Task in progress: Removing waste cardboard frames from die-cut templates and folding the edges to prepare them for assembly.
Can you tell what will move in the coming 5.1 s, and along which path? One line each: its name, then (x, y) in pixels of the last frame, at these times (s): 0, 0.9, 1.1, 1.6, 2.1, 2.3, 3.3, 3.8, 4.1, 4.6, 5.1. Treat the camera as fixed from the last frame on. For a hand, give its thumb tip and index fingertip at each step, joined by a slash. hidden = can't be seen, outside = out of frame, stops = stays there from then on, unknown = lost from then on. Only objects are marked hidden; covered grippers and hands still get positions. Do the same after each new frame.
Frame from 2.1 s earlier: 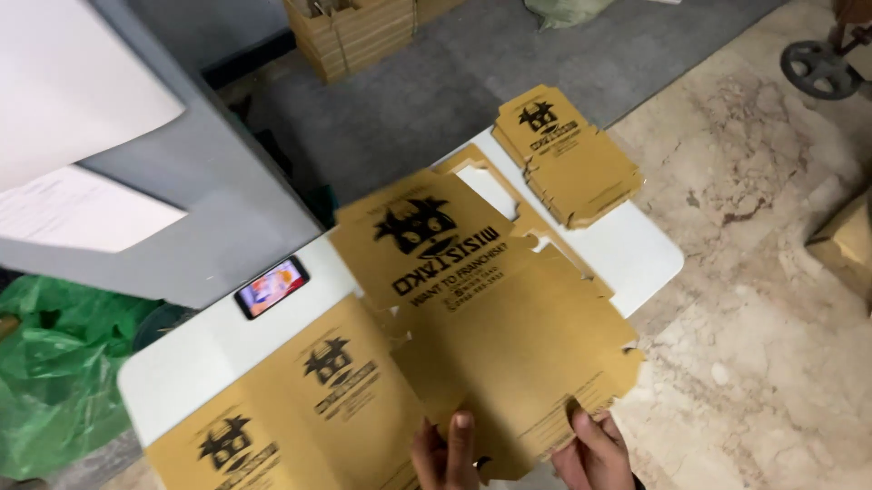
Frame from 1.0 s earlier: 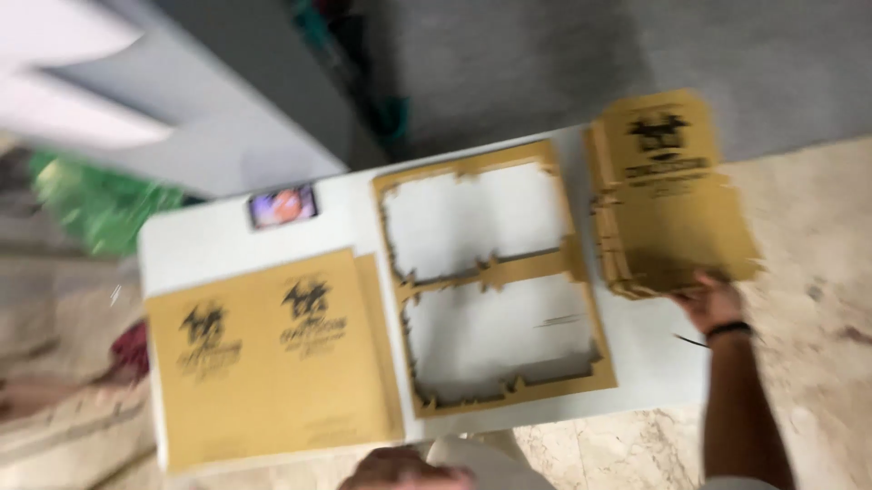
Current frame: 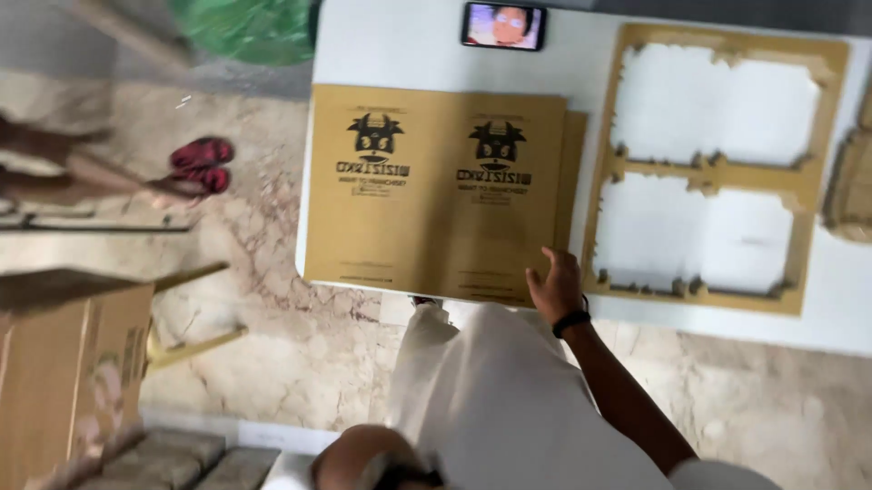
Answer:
cardboard sheets printed with two logos: (436, 193) (429, 193) (428, 188) (437, 188) (438, 212) (431, 224) (433, 222) (431, 221) (427, 218) (414, 206) (412, 207)
left hand: (375, 261)/(379, 232) (325, 242)/(297, 226) (317, 252)/(301, 233) (336, 252)/(323, 229) (318, 272)/(307, 261) (324, 312)/(302, 271) (311, 303)/(303, 287) (300, 291)/(299, 280) (298, 290)/(295, 275) (377, 313)/(377, 305) (436, 297)/(445, 306)
right hand: (536, 269)/(549, 250) (507, 279)/(553, 258) (505, 282)/(547, 263) (518, 272)/(562, 262) (520, 287)/(556, 291) (504, 316)/(548, 296) (533, 331)/(532, 300) (521, 334)/(540, 297) (525, 322)/(536, 306) (509, 321)/(516, 303) (515, 315)/(520, 302)

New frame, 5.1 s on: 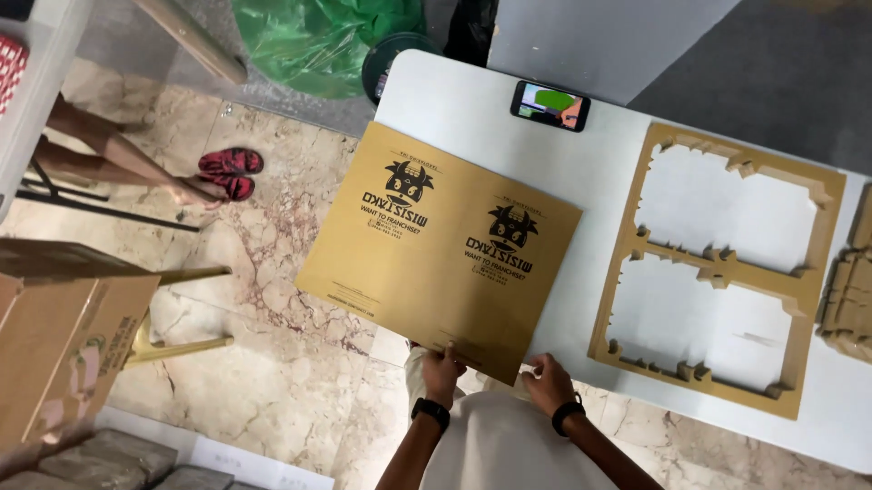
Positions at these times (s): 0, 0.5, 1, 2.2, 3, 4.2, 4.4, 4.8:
left hand: (451, 341)/(457, 352) (456, 339)/(453, 344) (464, 340)/(462, 353) (471, 348)/(463, 340) (496, 370)/(535, 315) (490, 344)/(533, 305) (486, 333)/(532, 303) (497, 348)/(527, 305)
right hand: (524, 372)/(530, 360) (467, 343)/(461, 282) (469, 341)/(459, 281) (508, 369)/(499, 376) (510, 366)/(489, 377) (495, 358)/(490, 372) (493, 362)/(493, 375) (500, 346)/(496, 369)

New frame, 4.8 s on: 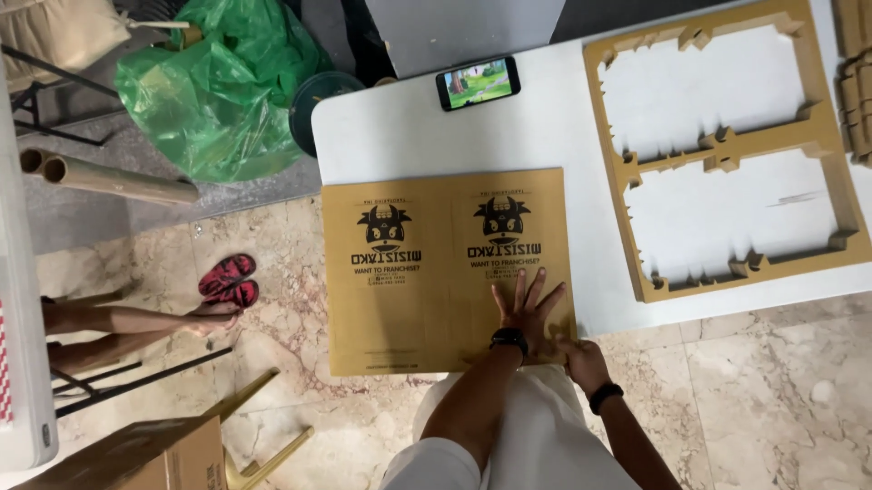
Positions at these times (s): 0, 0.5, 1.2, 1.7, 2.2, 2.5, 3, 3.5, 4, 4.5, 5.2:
left hand: (554, 337)/(562, 283) (551, 337)/(560, 280) (527, 235)/(486, 209) (556, 207)/(498, 188) (550, 220)/(500, 185) (563, 212)/(505, 182) (546, 223)/(505, 186) (563, 271)/(530, 216) (559, 262)/(529, 217) (568, 284)/(532, 217) (558, 285)/(531, 219)
right hand: (555, 334)/(563, 358) (547, 333)/(559, 358) (550, 236)/(571, 226) (561, 221)/(566, 222) (551, 226)/(562, 228) (557, 184)/(570, 189) (538, 232)/(546, 229) (559, 221)/(553, 234) (565, 226)/(566, 247) (570, 270)/(578, 266) (566, 270)/(568, 258)

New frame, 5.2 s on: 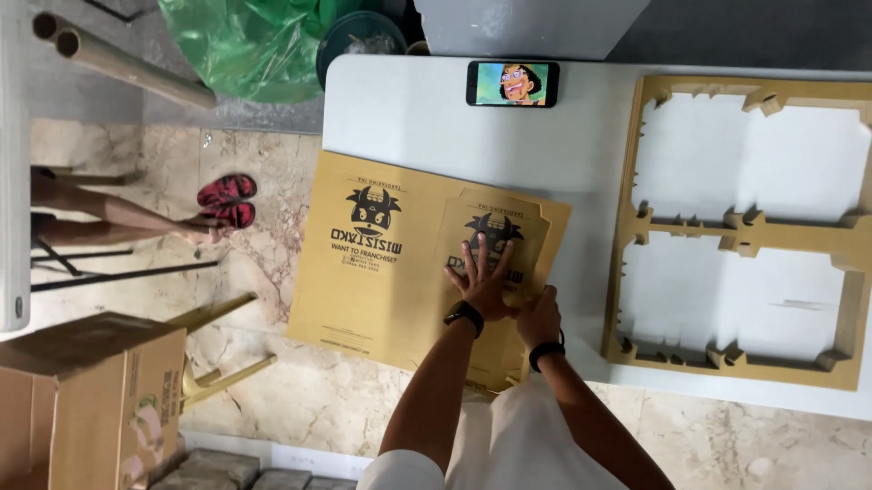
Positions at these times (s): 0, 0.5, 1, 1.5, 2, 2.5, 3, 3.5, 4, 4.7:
cardboard sheets printed with two logos: (425, 269) (415, 271) (417, 274) (413, 274) (391, 284) (374, 290) (372, 275) (420, 256) (422, 259) (422, 271)
left hand: (517, 317)/(511, 244) (504, 307)/(503, 244) (451, 213)/(450, 177) (447, 214)/(444, 197) (402, 249)/(400, 254) (358, 262)/(355, 268) (385, 238)/(387, 244) (386, 305)/(381, 310) (398, 345)/(394, 354) (417, 364)/(415, 381)
right hand: (530, 304)/(538, 292) (519, 298)/(528, 293) (529, 321)/(550, 299) (450, 266)/(448, 283) (423, 273)/(432, 290) (430, 272)/(429, 285) (402, 314)/(417, 335) (400, 310)/(421, 332) (408, 323)/(427, 344) (422, 349)/(435, 364)

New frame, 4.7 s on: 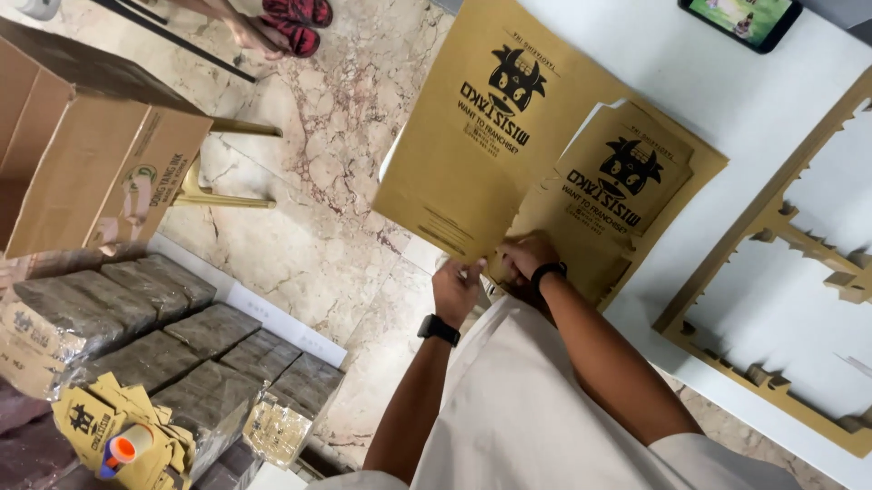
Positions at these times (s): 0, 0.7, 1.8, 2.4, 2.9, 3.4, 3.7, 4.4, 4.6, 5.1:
cardboard sheets printed with two logos: (538, 166) (536, 164) (536, 164) (528, 149) (531, 139) (536, 143) (530, 156) (529, 168) (529, 160) (532, 157)
left hand: (479, 258)/(467, 273) (490, 264)/(476, 264) (440, 226)/(441, 240) (435, 218)/(436, 238) (439, 233)/(448, 253) (370, 182)/(362, 188) (398, 145)/(401, 136) (386, 171)/(382, 167) (387, 156)/(377, 157) (397, 134)/(387, 134)
right hand: (495, 244)/(500, 265) (487, 259)/(510, 281) (491, 228)/(506, 247) (423, 218)/(449, 228) (434, 213)/(447, 224) (428, 212)/(444, 218) (425, 174)/(426, 193) (387, 164)/(390, 175) (383, 154)/(389, 170) (398, 134)/(398, 153)

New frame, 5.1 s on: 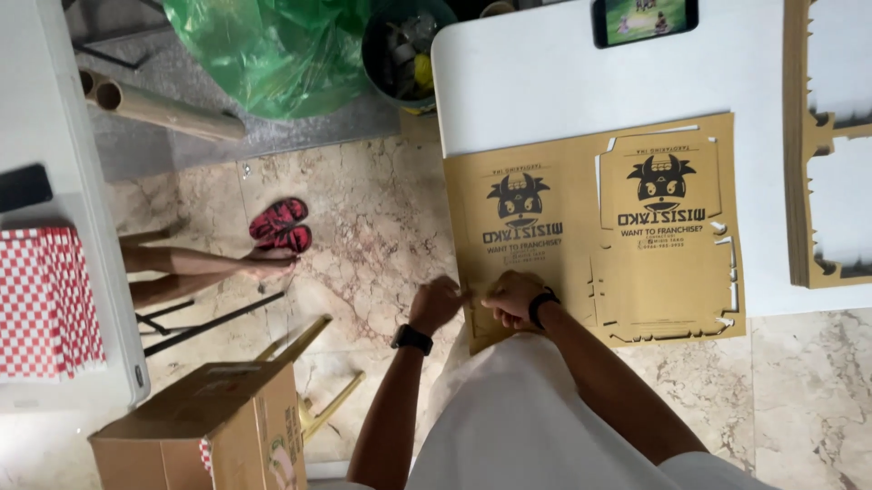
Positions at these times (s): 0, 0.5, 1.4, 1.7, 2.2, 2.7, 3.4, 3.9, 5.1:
cardboard sheets printed with two logos: (595, 234) (595, 226) (601, 213) (598, 212) (598, 211) (596, 206) (599, 208) (600, 216) (589, 222)
left hand: (470, 290)/(460, 293) (462, 194)/(455, 215) (492, 189)/(477, 201) (464, 158)/(453, 183) (470, 170)/(464, 183) (467, 159)/(470, 153) (465, 167)/(459, 172) (486, 175)/(474, 182) (468, 213)/(467, 233)
right hand: (485, 300)/(495, 313) (478, 212)/(491, 237) (498, 171)/(491, 225) (492, 171)/(489, 218) (477, 169)/(480, 201) (486, 153)/(483, 193) (471, 170)/(480, 201) (477, 197)/(486, 217) (471, 245)/(486, 272)

